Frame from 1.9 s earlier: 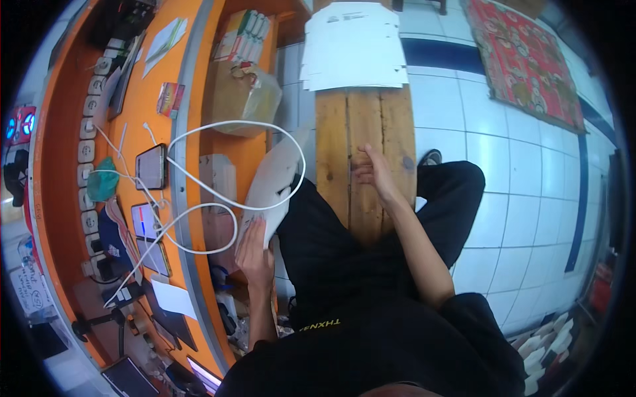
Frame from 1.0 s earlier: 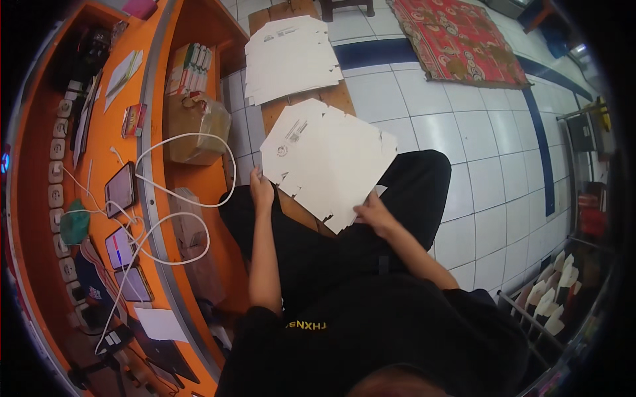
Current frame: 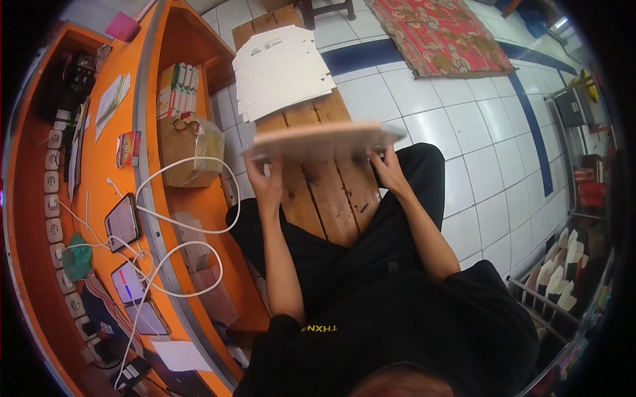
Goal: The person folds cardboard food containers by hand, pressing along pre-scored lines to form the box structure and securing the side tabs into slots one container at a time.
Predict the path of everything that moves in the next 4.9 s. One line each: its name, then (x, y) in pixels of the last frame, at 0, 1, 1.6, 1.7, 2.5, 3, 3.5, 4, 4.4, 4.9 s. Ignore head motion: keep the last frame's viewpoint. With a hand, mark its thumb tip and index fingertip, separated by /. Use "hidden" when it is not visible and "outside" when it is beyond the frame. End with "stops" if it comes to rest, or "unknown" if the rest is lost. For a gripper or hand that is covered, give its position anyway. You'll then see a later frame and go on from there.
stack of white die-cut cardboard blanks: (323, 142) (317, 168) (320, 164) (320, 164) (318, 156) (317, 160) (315, 149) (314, 149) (320, 163) (321, 162)
left hand: (277, 151)/(259, 145) (303, 206)/(283, 188) (323, 223)/(318, 202) (327, 222)/(320, 201) (322, 220)/(316, 199) (310, 213)/(312, 195) (317, 204)/(312, 196) (322, 193)/(316, 187) (288, 210)/(279, 217) (295, 211)/(292, 212)
right hand: (367, 151)/(373, 140) (358, 206)/(356, 171) (357, 204)/(346, 187) (358, 204)/(346, 188) (347, 206)/(342, 187) (333, 202)/(334, 185) (341, 189)/(344, 187) (346, 183)/(342, 176) (368, 190)/(382, 183) (357, 196)/(358, 203)

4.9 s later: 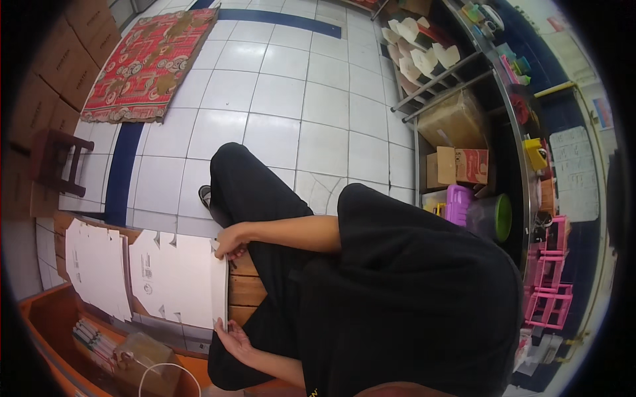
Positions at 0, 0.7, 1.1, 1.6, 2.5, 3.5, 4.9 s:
left hand: (216, 319)/(219, 318) (226, 315)/(231, 319) (226, 304)/(230, 312) (230, 304)/(235, 311) (223, 316)/(227, 311) (212, 312)/(211, 327) (211, 309)/(216, 312)
right hand: (220, 260)/(227, 261) (223, 262)/(227, 258) (229, 259)/(231, 258) (231, 251)/(228, 246) (222, 246)/(225, 239) (200, 250)/(201, 228) (205, 258)/(198, 248)

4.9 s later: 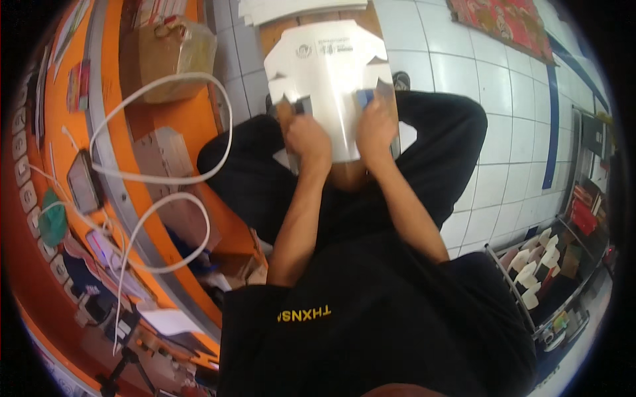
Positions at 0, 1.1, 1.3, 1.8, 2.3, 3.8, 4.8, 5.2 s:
stack of white die-cut cardboard blanks: (331, 91) (340, 100) (342, 103) (340, 97) (341, 106) (331, 116) (350, 111) (334, 107)
left hand: (308, 124)/(303, 128) (296, 97)/(294, 95) (301, 99)/(292, 96) (301, 95)/(296, 94) (336, 106)/(317, 82) (355, 129)/(340, 106) (354, 156)/(335, 134) (317, 146)/(283, 136)
right hand: (368, 109)/(376, 98) (383, 82)/(384, 78) (380, 86)/(387, 80) (372, 75)/(391, 58) (330, 57)/(320, 39) (350, 81)/(340, 70) (319, 64)/(309, 46) (383, 127)/(404, 108)

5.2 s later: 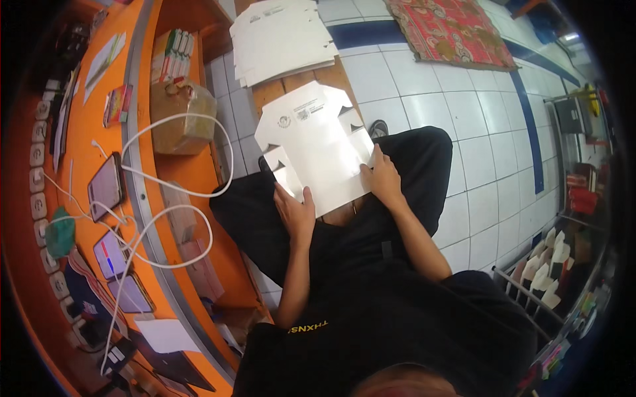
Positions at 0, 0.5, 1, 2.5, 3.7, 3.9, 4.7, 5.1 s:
stack of white die-cut cardboard blanks: (316, 149) (320, 152) (297, 145) stops
white and blue cardboard food container: (316, 149) (318, 153) (345, 129) (313, 151) (332, 125) (301, 133) (302, 139) (274, 143)
left hand: (306, 188)/(276, 182) (287, 179)/(286, 170) (294, 169)/(293, 155) (339, 150)/(341, 150) (340, 149)/(341, 154) (356, 162)/(356, 153) (322, 157)/(318, 150) (324, 149)/(319, 149)
right hand: (363, 164)/(379, 144) (363, 162)/(378, 143) (362, 149)/(372, 138) (374, 164)/(381, 155) (347, 151)/(352, 154) (356, 157)/(365, 151) (375, 160)/(388, 140) (348, 177)/(354, 175)

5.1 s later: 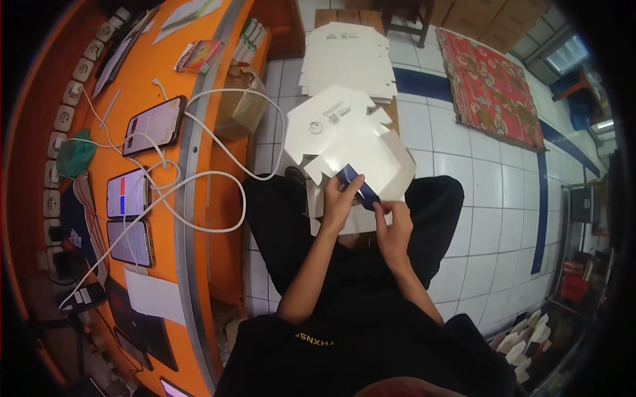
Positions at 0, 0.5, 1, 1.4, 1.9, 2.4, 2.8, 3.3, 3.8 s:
white and blue cardboard food container: (350, 149) (380, 166) (383, 174) (377, 165) (384, 166) (381, 181) (516, 79) (528, 81) (528, 81)
left hand: (361, 176)/(355, 175) (335, 164)/(339, 169) (344, 182)/(342, 183) (329, 183)/(323, 188) (381, 178)/(375, 183) (372, 176)/(373, 180) (317, 181)/(309, 174) (334, 206)/(311, 188) (316, 192)/(312, 189)
right hand: (376, 207)/(382, 207) (366, 211)/(372, 209) (351, 201)/(351, 191) (384, 174)/(392, 169) (390, 169)/(390, 174) (378, 186)/(379, 178) (476, 123)/(471, 127) (383, 200)/(405, 186) (392, 198)/(402, 191)

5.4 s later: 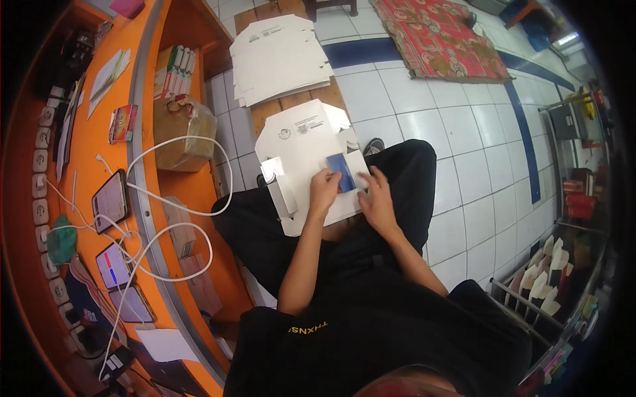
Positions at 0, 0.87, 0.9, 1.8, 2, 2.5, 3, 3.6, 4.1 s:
white and blue cardboard food container: (311, 159) (317, 160) (317, 160) (309, 142) (312, 141) (329, 159) (341, 161) (331, 156) (323, 181)
left hand: (341, 173)/(340, 174) (324, 181)/(319, 168) (307, 181)/(301, 170) (314, 166)/(309, 167) (320, 171)/(316, 173) (294, 170)/(298, 176) (311, 180)/(310, 181) (352, 170)/(339, 170) (346, 171)/(348, 175)
right hand: (365, 193)/(367, 175) (367, 178)/(368, 172) (369, 177)/(370, 171) (335, 199)/(339, 196) (331, 195)/(335, 194) (324, 202)/(325, 195) (327, 185)/(324, 173) (366, 138)/(366, 139) (354, 172)/(357, 172)

